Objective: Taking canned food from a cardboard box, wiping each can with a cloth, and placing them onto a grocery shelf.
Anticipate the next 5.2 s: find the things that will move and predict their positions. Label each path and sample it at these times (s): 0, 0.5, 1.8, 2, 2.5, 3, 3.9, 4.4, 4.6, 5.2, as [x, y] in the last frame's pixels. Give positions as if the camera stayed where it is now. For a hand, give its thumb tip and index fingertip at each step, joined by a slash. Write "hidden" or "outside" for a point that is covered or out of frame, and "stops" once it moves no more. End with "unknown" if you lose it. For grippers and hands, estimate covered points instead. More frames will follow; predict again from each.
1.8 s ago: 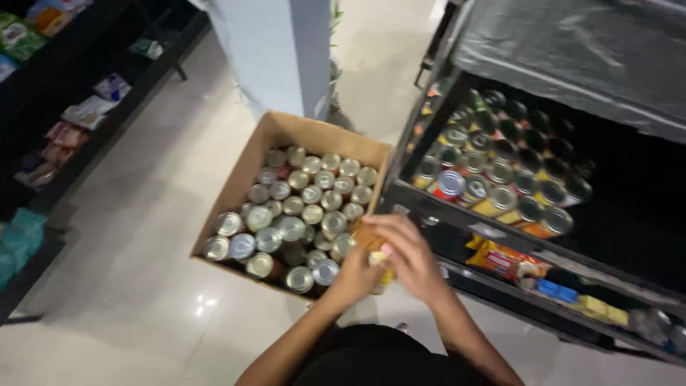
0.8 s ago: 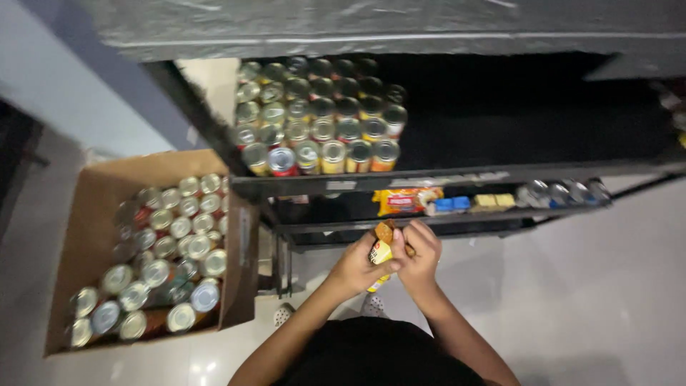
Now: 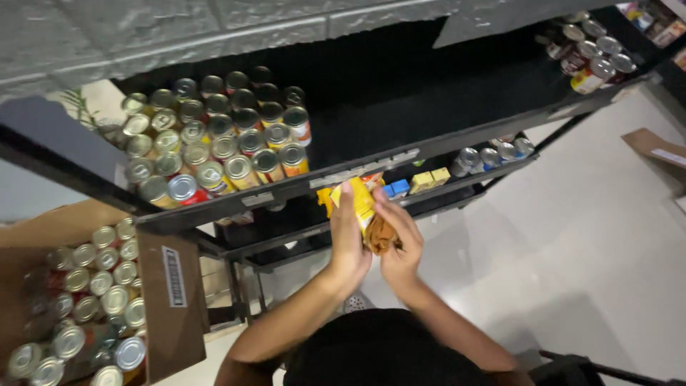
orange-brown cloth: [379, 235] [440, 213] [328, 203] [313, 227] [326, 212] [338, 199] [318, 126] [312, 115] [316, 114] [213, 268]
yellow can with white panel: [359, 204] [383, 202] [311, 230] [282, 216] [324, 233] [308, 194] [297, 121] [290, 131] stops
left hand: [342, 187]/[371, 189] [366, 181]/[384, 185] [292, 211]/[319, 196] [261, 193]/[302, 198] [338, 205]/[320, 196] [305, 189]/[303, 163] [297, 145]/[288, 128] [295, 152]/[286, 131] [284, 165]/[278, 147] [171, 307]/[164, 305]
right hand: [375, 231]/[370, 211] [440, 221]/[433, 209] [336, 195]/[331, 188] [305, 267]/[293, 254] [328, 186]/[334, 189] [318, 197]/[316, 161] [313, 125]/[308, 122] [313, 113]/[317, 108] [310, 121]/[319, 102] [197, 257]/[200, 232]

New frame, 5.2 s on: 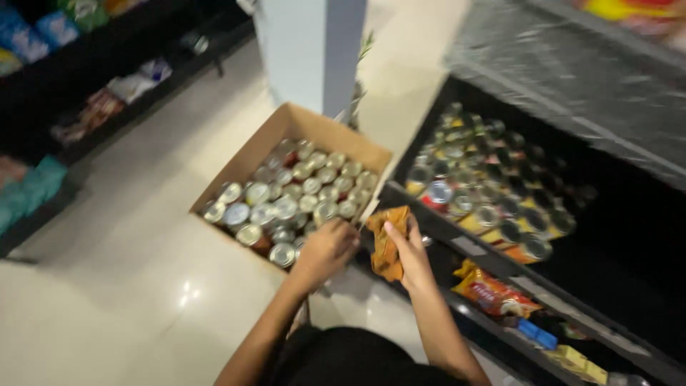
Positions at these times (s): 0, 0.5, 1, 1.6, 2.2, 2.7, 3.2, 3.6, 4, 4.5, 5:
orange-brown cloth: [387, 241] [313, 212] [305, 184] [361, 207] [375, 214] [375, 211] [303, 226] [313, 214] [343, 192] [382, 213] [424, 264]
yellow can with red food picture: hidden hidden [296, 208] [341, 228] [363, 240] [348, 235] [318, 245] [320, 243] [343, 246] [369, 219] [404, 245]
left hand: [356, 243]/[353, 237] [283, 220]/[281, 213] [307, 221]/[296, 178] [348, 234]/[347, 226] [369, 245]/[372, 219] [354, 238]/[360, 209] [322, 269]/[330, 242] [325, 261]/[320, 221] [350, 252]/[353, 236] [363, 221]/[387, 228] [396, 230]/[422, 244]
right hand: [391, 226]/[399, 210] [320, 229]/[316, 198] [305, 192]/[319, 178] [374, 201]/[380, 214] [392, 206]/[393, 214] [381, 212]/[386, 228] [305, 207]/[318, 214] [323, 197]/[324, 195] [358, 198]/[353, 197] [364, 269]/[370, 251] [414, 303]/[406, 297]

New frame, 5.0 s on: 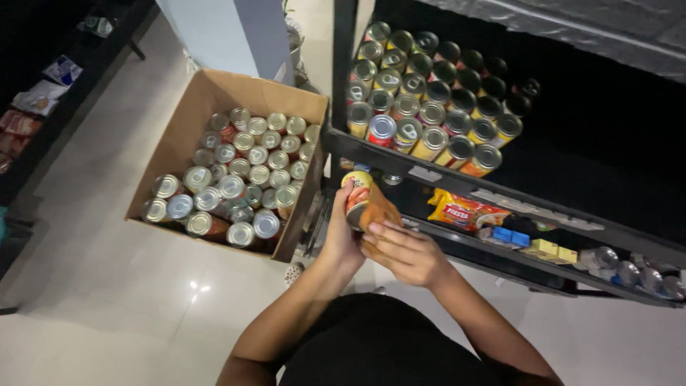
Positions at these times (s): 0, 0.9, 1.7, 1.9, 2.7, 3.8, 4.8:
orange-brown cloth: [379, 211] [497, 223] [570, 213] [603, 167] [557, 128] [517, 114] [498, 163]
yellow can with red food picture: [358, 197] [484, 257] [561, 193] [593, 150] [568, 137] [539, 88] [550, 121]
left hand: [347, 184]/[376, 191] [490, 257]/[487, 230] [565, 213]/[573, 167] [577, 167]/[597, 115] [578, 143]/[571, 115] [545, 124]/[566, 98] [483, 179]/[484, 150]
right hand: [377, 251]/[368, 247] [506, 217]/[485, 223] [559, 206]/[576, 170] [559, 180]/[588, 135] [549, 124]/[564, 111] [545, 54]/[522, 54] [508, 170]/[509, 144]

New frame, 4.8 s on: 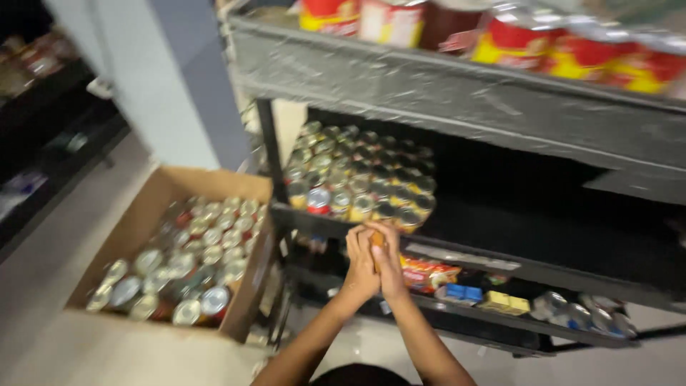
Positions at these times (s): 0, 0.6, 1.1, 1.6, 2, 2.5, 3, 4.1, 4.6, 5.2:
orange-brown cloth: [376, 239] [273, 249] [221, 251] [186, 239] [280, 249] [302, 245] [341, 247] [213, 252] [239, 246] [261, 250]
red can with silver lid: [215, 301] [215, 301] [209, 301] [193, 284] [257, 280] [296, 261] [312, 278] [253, 282] [244, 273] [257, 272]
left hand: [379, 255]/[371, 229] [219, 291]/[212, 278] [228, 321]/[221, 293] [219, 285]/[224, 250] [282, 290]/[272, 259] [324, 289]/[296, 246] [331, 288]/[327, 255] [275, 287]/[277, 269] [264, 270]/[250, 234] [284, 276]/[262, 232]
right hand: [383, 244]/[383, 223] [273, 235]/[284, 227] [222, 244]/[228, 227] [180, 266]/[183, 251] [300, 230]/[285, 246] [307, 240]/[311, 244] [349, 232]/[356, 248] [201, 292]/[185, 250] [242, 256]/[235, 250] [264, 247]/[259, 252]

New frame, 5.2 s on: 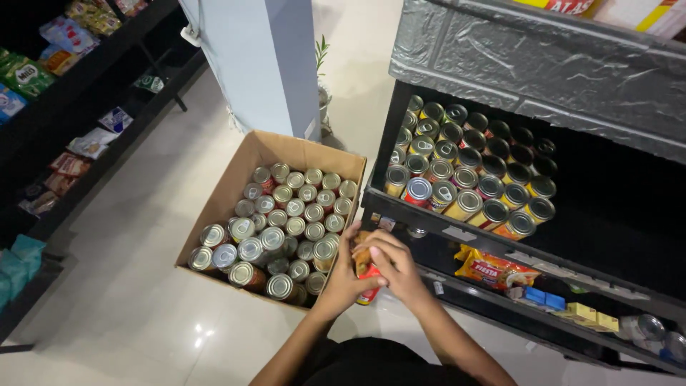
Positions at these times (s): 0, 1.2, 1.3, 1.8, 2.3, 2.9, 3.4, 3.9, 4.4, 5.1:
orange-brown cloth: [364, 252] [384, 246] [362, 249] [403, 247] [389, 240] [406, 249] [398, 240] [455, 247] [510, 235] [550, 234]
red can with silver lid: [369, 282] [356, 269] [367, 280] [378, 282] [371, 273] [378, 252] [360, 245] [441, 284] [501, 203] [535, 195]
left hand: [386, 280]/[357, 225] [338, 245]/[357, 253] [353, 253]/[368, 255] [381, 271]/[374, 254] [360, 273]/[374, 247] [373, 248]/[380, 224] [332, 221]/[362, 228] [426, 251]/[434, 226] [510, 201]/[496, 184] [518, 181]/[522, 167]
right hand: [370, 250]/[361, 252] [395, 241]/[388, 223] [365, 258]/[356, 241] [431, 236]/[423, 227] [394, 247]/[377, 242] [411, 266]/[409, 231] [394, 279]/[388, 269] [448, 254]/[452, 253] [512, 224]/[523, 209] [526, 210]/[547, 184]

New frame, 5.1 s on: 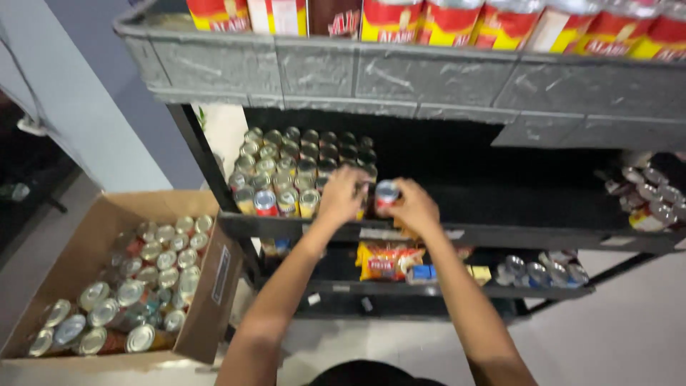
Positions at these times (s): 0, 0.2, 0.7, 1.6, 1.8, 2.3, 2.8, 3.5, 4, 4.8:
orange-brown cloth: [405, 226] [403, 223] [402, 227] [267, 281] [226, 293] [145, 341] [161, 352] [162, 315] [163, 284] [358, 285]
red can with silver lid: [387, 198] [383, 199] [384, 200] [390, 221] stops
orange-yellow can: [144, 339] [144, 339] [144, 339] [144, 339] [144, 339] hidden hidden [94, 318] [130, 287] [351, 311]
left hand: [366, 188]/[364, 177] [371, 193]/[371, 183] [386, 202]/[379, 182] [250, 288]/[245, 276] [170, 325]/[168, 315] [96, 344]/[87, 341] [91, 346]/[96, 330] [146, 342]/[155, 304] [186, 320]/[172, 258] [373, 334]/[365, 291]
right hand: [382, 211]/[391, 187] [382, 211]/[386, 192] [384, 211]/[389, 205] [267, 257]/[261, 258] [221, 268]/[218, 266] [151, 335]/[139, 330] [161, 365]/[148, 344] [113, 318]/[123, 315] [170, 292]/[175, 289] [375, 286]/[355, 286]

